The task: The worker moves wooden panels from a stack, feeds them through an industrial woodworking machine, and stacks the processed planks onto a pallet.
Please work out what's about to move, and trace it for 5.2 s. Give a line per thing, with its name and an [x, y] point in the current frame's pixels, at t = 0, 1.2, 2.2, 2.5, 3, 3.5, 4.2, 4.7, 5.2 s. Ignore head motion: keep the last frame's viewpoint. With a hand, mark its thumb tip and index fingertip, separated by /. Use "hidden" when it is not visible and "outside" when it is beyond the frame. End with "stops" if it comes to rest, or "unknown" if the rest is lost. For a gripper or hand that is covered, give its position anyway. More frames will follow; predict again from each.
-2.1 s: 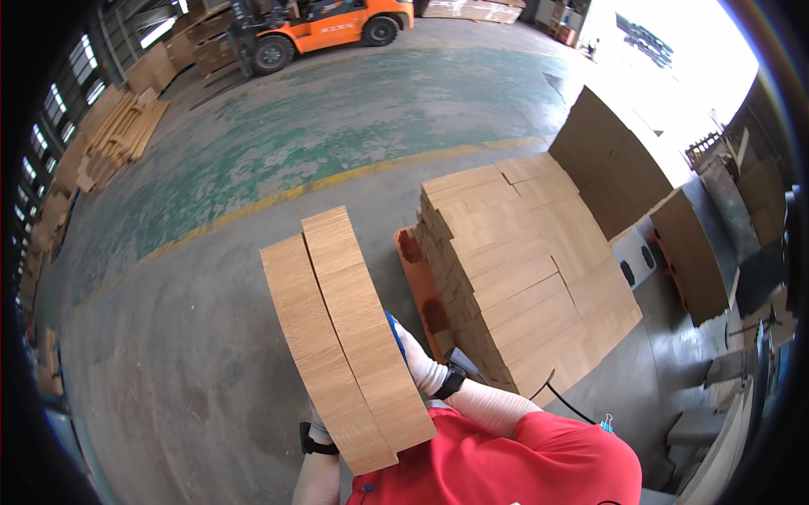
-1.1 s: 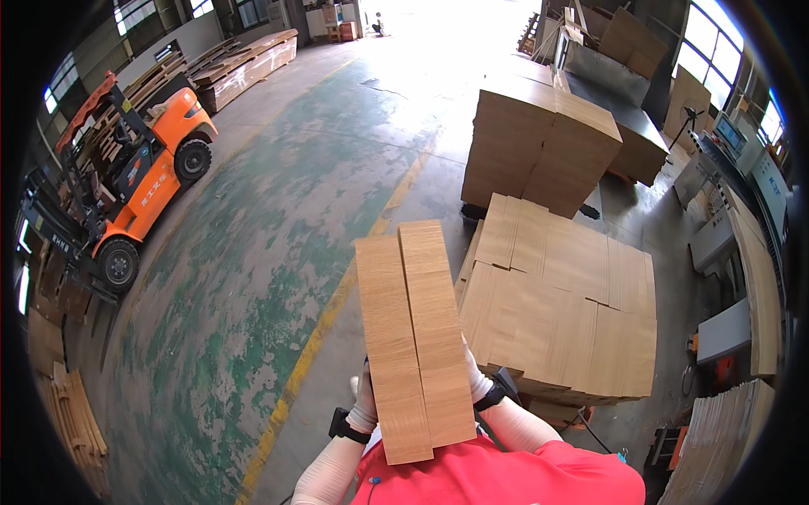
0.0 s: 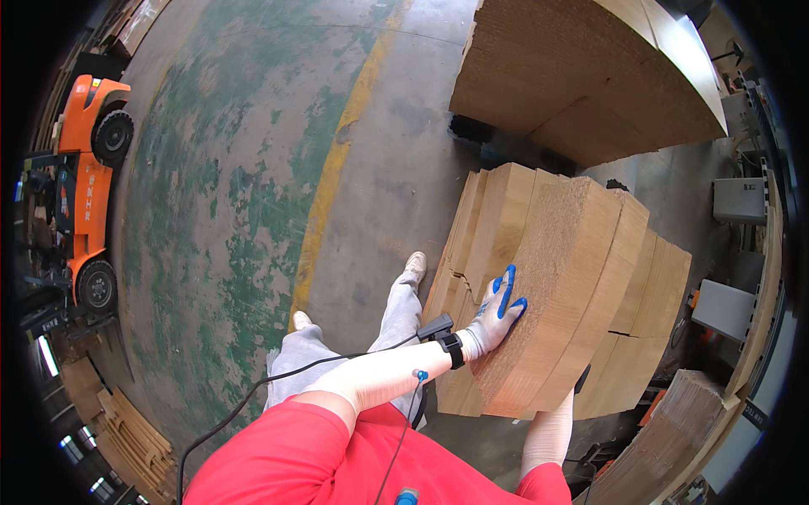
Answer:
bundle of narrow wooden planks: [566, 300] [545, 267] [524, 267] [507, 244] [488, 220] [484, 223] [485, 219] [498, 216] [518, 199]
left hand: [521, 303]/[507, 267] [518, 228]/[506, 233] [497, 193]/[496, 203] [534, 119]/[529, 136] [543, 145]/[534, 162] [555, 153]/[541, 173] [566, 147]/[546, 170] [572, 270]/[559, 266] [550, 290]/[526, 276]
right hand: [564, 380]/[565, 360] [583, 256]/[566, 253] [580, 272]/[567, 277] [555, 346]/[525, 340] [527, 330]/[518, 302] [520, 331]/[513, 304] [535, 333]/[527, 299] [465, 312]/[489, 299] [479, 289]/[506, 279]

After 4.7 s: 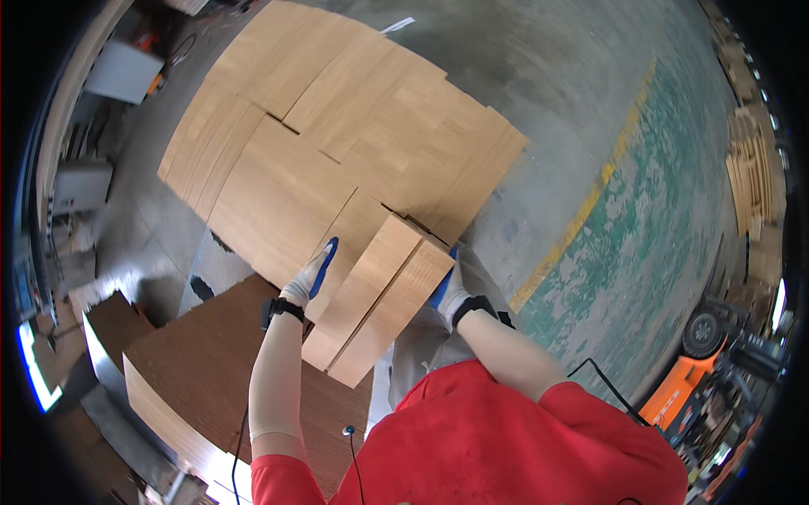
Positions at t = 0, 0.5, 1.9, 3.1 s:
bundle of narrow wooden planks: [378, 298] [370, 303] [351, 337] [364, 316]
left hand: [329, 247]/[334, 241] [357, 230]/[375, 244] [364, 344]/[349, 315] [394, 401]/[405, 394]
right hand: [454, 246]/[423, 243] [431, 259]/[398, 253] [309, 303]/[326, 295] [496, 86]/[488, 89]

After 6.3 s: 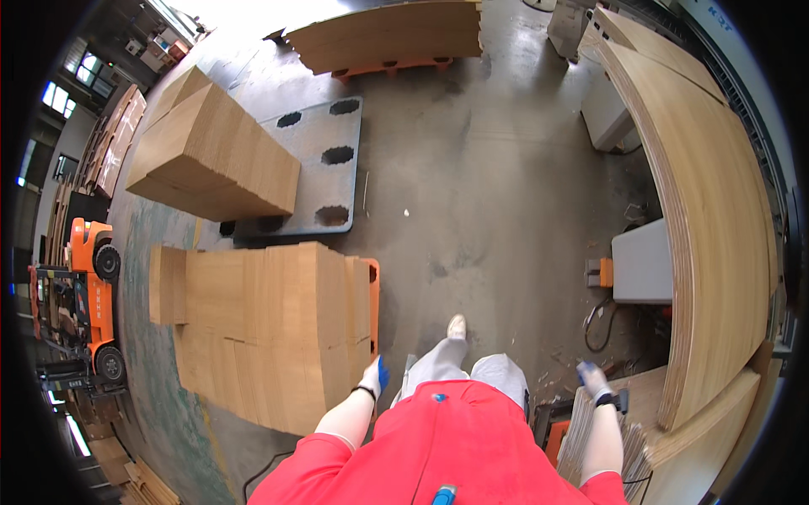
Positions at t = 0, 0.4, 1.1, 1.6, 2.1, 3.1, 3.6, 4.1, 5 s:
stack of long oak panels: [660, 56] [660, 56] [660, 56] [665, 51] [670, 47] [699, 62] [694, 54] [689, 45] [699, 62]
left hand: [383, 353]/[393, 356] [425, 142]/[430, 144] [449, 89]/[452, 97] [520, 8]/[522, 14] [564, 23]/[563, 28] [662, 45]/[663, 53] [663, 37]/[664, 45] [661, 37]/[661, 42] [651, 29]/[648, 37]
right hand: [585, 376]/[586, 375] [551, 315]/[552, 325] [583, 38]/[583, 43] [634, 65]/[633, 74] [639, 58]/[639, 67] [664, 54]/[662, 59] [686, 62]/[684, 67] [681, 52]/[676, 53] [751, 137]/[750, 145]

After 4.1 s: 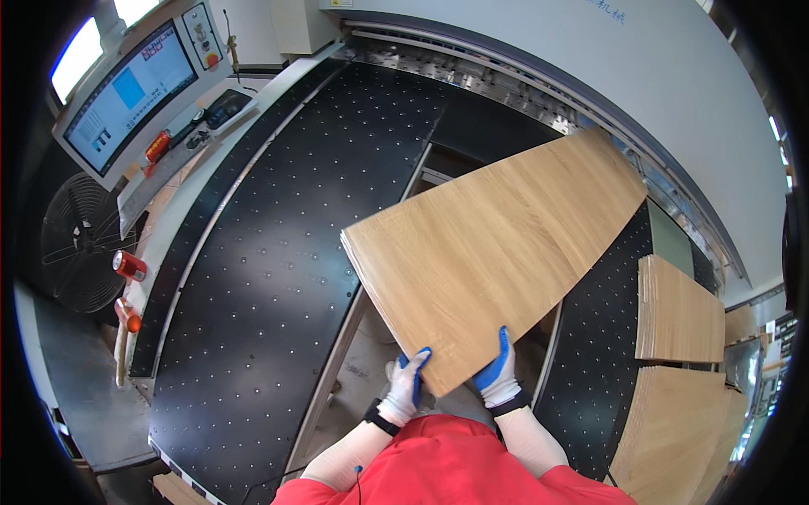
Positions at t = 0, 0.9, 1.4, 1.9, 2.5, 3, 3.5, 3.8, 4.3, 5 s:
stack of long oak panels: [499, 246] [504, 205] [499, 210] [469, 206] [404, 173] [302, 166] [278, 186] [274, 179] [322, 146] [332, 138]
left hand: [425, 353]/[423, 342] [377, 356]/[381, 353] [379, 355]/[383, 349] [315, 384]/[310, 415] [250, 400]/[263, 429] [261, 394]/[259, 411] [255, 368]/[247, 373] [222, 376]/[213, 363] [267, 259]/[251, 259] [290, 211]/[268, 226]
right hand: [503, 328]/[477, 319] [641, 205]/[636, 207] unknown

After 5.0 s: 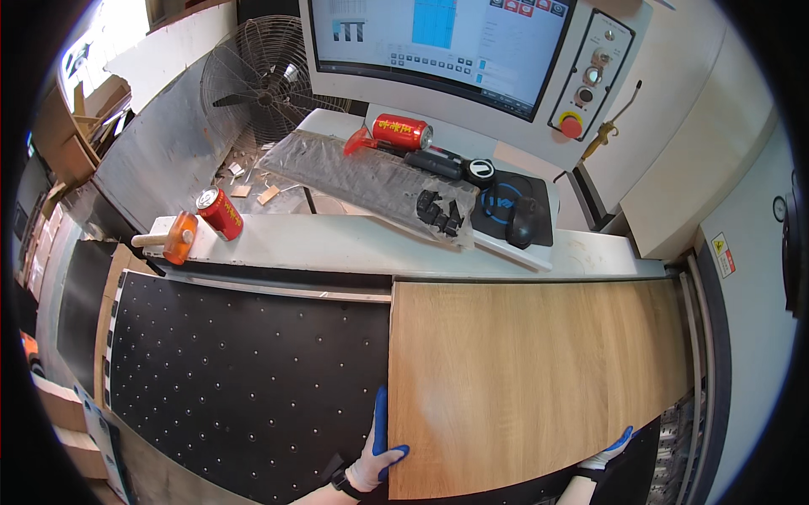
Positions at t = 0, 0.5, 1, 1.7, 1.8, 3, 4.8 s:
stack of long oak panels: [550, 376] [525, 379] [544, 372] [545, 377] [541, 372] hidden [547, 318]
left hand: [405, 452]/[387, 395] [373, 437]/[360, 392] [385, 428]/[383, 402] [406, 428]/[394, 388] [401, 424]/[389, 385] unknown
right hand: [633, 431]/[636, 415] [615, 427]/[621, 412] [625, 426]/[636, 417] [627, 433]/[631, 422] [620, 434]/[624, 425] unknown

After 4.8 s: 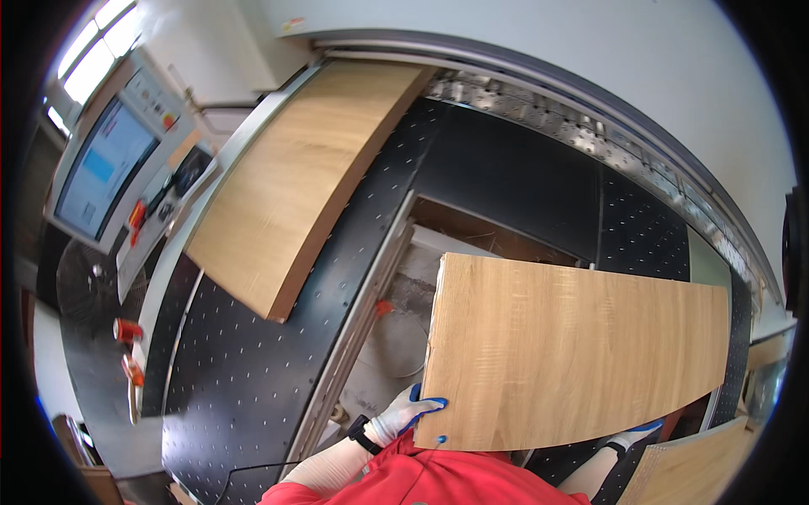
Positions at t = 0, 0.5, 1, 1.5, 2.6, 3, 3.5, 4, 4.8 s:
stack of long oak panels: [293, 170] [293, 170] [293, 170] [293, 170] [293, 170] [293, 170] [293, 170] [293, 170] [298, 192]
stack of long oak panels: [582, 353] [454, 392] [420, 289] [425, 212] [440, 179] [429, 200] [412, 229] [408, 236] [401, 239]
left hand: [444, 405]/[449, 386] [326, 481]/[331, 459] [338, 456]/[346, 438] [328, 433]/[346, 428] [329, 361]/[331, 352] [334, 352]/[349, 332] [357, 344]/[378, 327] [339, 403]/[333, 393] [251, 297]/[245, 283]
right hand: [647, 419]/[652, 402] [611, 407]/[608, 383] [563, 246]/[552, 229] [515, 192]/[525, 178] [508, 150]/[519, 143] [518, 154]/[523, 149] [470, 318]/[458, 316] [480, 307]/[472, 299] [482, 327]/[469, 323]

